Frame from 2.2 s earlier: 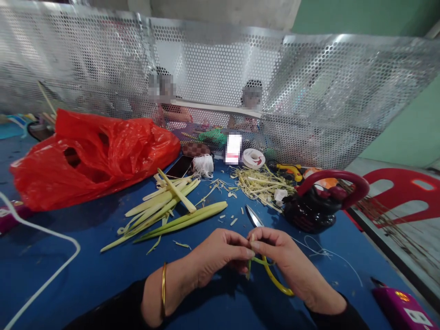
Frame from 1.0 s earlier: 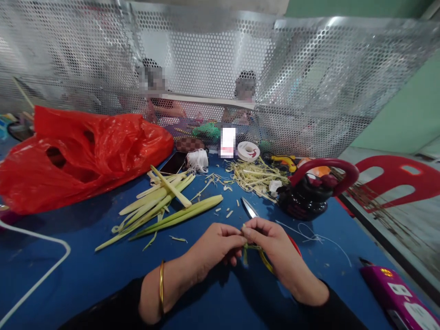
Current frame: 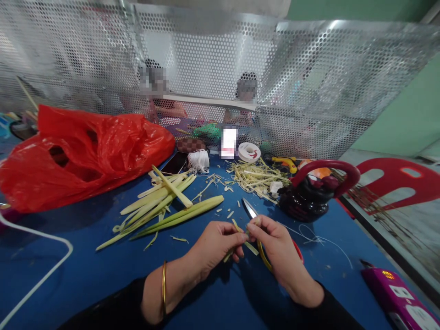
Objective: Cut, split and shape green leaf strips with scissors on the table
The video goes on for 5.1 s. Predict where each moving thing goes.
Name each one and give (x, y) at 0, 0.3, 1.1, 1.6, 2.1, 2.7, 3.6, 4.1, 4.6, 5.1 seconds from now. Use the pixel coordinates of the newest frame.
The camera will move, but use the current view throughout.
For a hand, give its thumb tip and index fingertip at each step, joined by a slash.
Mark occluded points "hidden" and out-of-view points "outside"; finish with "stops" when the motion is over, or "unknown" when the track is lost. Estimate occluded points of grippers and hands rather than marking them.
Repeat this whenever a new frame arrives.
small cross-shaped woven green leaf strips: (243, 238) (242, 233) (237, 220) (236, 222) (238, 231) (244, 243) (238, 222) (236, 221) (241, 227) (243, 228)
left hand: (252, 235)/(247, 244) (250, 230)/(248, 233) (244, 226)/(242, 219) (242, 223)/(239, 219) (246, 227)/(244, 230) (253, 235)/(250, 244) (241, 221)/(241, 218) (241, 229)/(237, 223) (243, 218)/(243, 227) (246, 222)/(247, 229)
right hand: (246, 223)/(250, 234) (255, 218)/(256, 222) (237, 238)/(238, 257) (249, 223)/(252, 229) (248, 225)/(250, 236) (243, 227)/(246, 234) (243, 227)/(246, 242) (241, 233)/(249, 249) (246, 221)/(247, 227) (248, 220)/(249, 229)

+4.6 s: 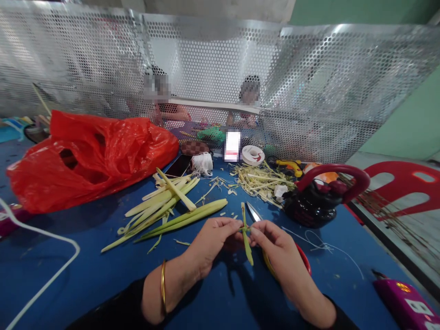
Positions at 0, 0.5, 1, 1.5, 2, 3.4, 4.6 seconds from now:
left hand: (248, 223)/(248, 233) (251, 228)/(251, 235) (249, 235)/(242, 228) (251, 234)/(243, 230) (246, 232)/(245, 228) (248, 229)/(251, 232) (249, 230)/(243, 222)
right hand: (251, 226)/(252, 233) (253, 225)/(254, 235) (243, 240)/(249, 250) (249, 239)/(255, 255) (248, 240)/(258, 258) (258, 228)/(256, 233) (242, 239)/(247, 260)

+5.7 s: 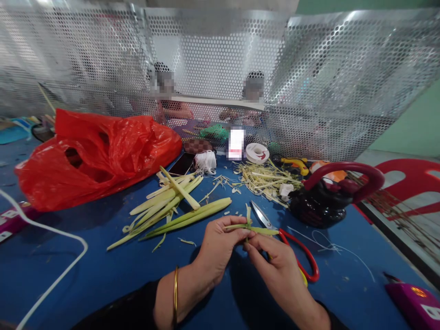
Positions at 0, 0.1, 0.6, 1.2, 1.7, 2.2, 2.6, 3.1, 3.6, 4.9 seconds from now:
small cross-shaped woven green leaf strips: (249, 227) (249, 227) (246, 219) (249, 229) (250, 232) (250, 232) (249, 232) (252, 238) (248, 224) (243, 212)
left hand: (253, 232)/(247, 223) (252, 231)/(247, 223) (250, 225)/(246, 215) (253, 229)/(250, 226) (250, 216)/(254, 228) (254, 226)/(252, 230) (255, 227)/(253, 231) (253, 222)/(256, 238) (245, 225)/(250, 224) (250, 219)/(248, 222)
right hand: (248, 244)/(257, 264) (248, 244)/(257, 264) (256, 229)/(255, 243) (259, 237)/(257, 249) (263, 220)/(257, 226) (258, 227)/(253, 222) (249, 238)/(248, 245) (258, 226)/(255, 233) (253, 230)/(250, 233) (260, 238)/(251, 228)

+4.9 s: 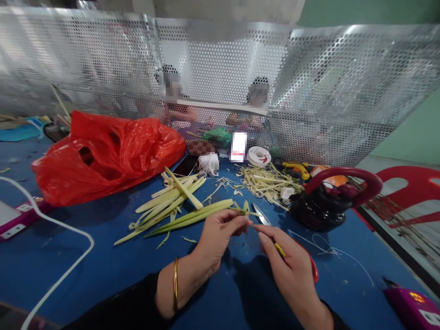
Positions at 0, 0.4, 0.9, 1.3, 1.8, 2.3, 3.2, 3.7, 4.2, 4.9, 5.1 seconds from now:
wide pale green leaf strip: hidden hidden hidden hidden hidden hidden hidden hidden (171, 183) (119, 187) (259, 215)
left hand: (252, 219)/(250, 222) (255, 222)/(250, 217) (253, 223)/(247, 216) (251, 223)/(247, 215) (251, 223)/(247, 216) (249, 220)/(247, 217) (243, 220)/(245, 223) (173, 181)/(177, 181) (166, 180)/(167, 182) (92, 208)/(101, 212) (220, 222)/(223, 225)
right hand: (261, 238)/(253, 228) (258, 247)/(253, 218) (254, 251)/(251, 219) (250, 252)/(250, 219) (250, 253)/(249, 220) (248, 253)/(248, 220) (250, 251)/(248, 225) (247, 257)/(244, 234) (244, 256)/(239, 238) (243, 253)/(236, 242) (249, 244)/(243, 235)

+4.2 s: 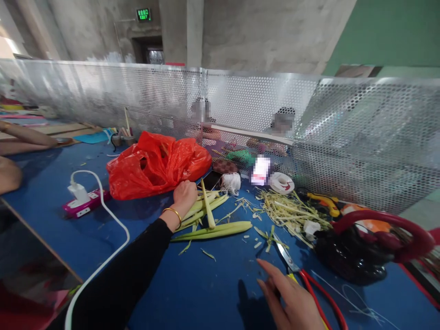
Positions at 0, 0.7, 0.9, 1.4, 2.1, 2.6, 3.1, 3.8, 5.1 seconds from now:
wide pale green leaf strip: (197, 193) (172, 192) (284, 240) (293, 256) (283, 271) (272, 245) (270, 248) (259, 248) (261, 256)
left hand: (194, 190)/(194, 192) (156, 204)/(157, 208) (246, 238)/(247, 243) (280, 257)/(270, 273) (280, 283)/(273, 282) (271, 258)/(267, 256) (271, 260)/(273, 259) (268, 259)/(267, 249) (271, 263)/(267, 256)
right hand: (262, 283)/(258, 262) (262, 279)/(255, 266) (270, 269)/(263, 260) (280, 257)/(279, 268) (277, 261)/(279, 266) (302, 250)/(300, 239) (338, 255)/(304, 227) (270, 265)/(287, 229) (278, 267)/(282, 234)

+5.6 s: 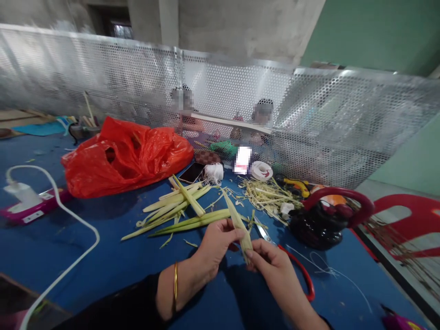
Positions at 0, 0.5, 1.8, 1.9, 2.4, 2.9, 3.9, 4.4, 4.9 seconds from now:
scissors with red and yellow handles: (277, 248) (277, 248) (276, 253) (280, 253) (305, 268) (273, 242) (275, 245) (280, 241) (289, 243)
wide pale green leaf strip: (239, 227) (236, 224) (239, 223) (240, 220) (234, 211) (234, 208) (237, 219) (232, 237) (245, 228)
left hand: (246, 231)/(242, 232) (228, 208)/(226, 208) (241, 225)/(239, 231) (240, 225)/(236, 230) (235, 214)/(232, 218) (234, 210)/(232, 217) (240, 219)/(237, 226) (239, 214)/(233, 218) (239, 217)/(233, 219)
right hand: (243, 248)/(245, 259) (249, 243)/(253, 259) (294, 276)/(282, 242) (298, 275)/(286, 242) (295, 276)/(288, 253) (266, 260)/(262, 233) (264, 251)/(260, 234) (264, 247)/(265, 228) (267, 242)/(273, 228)

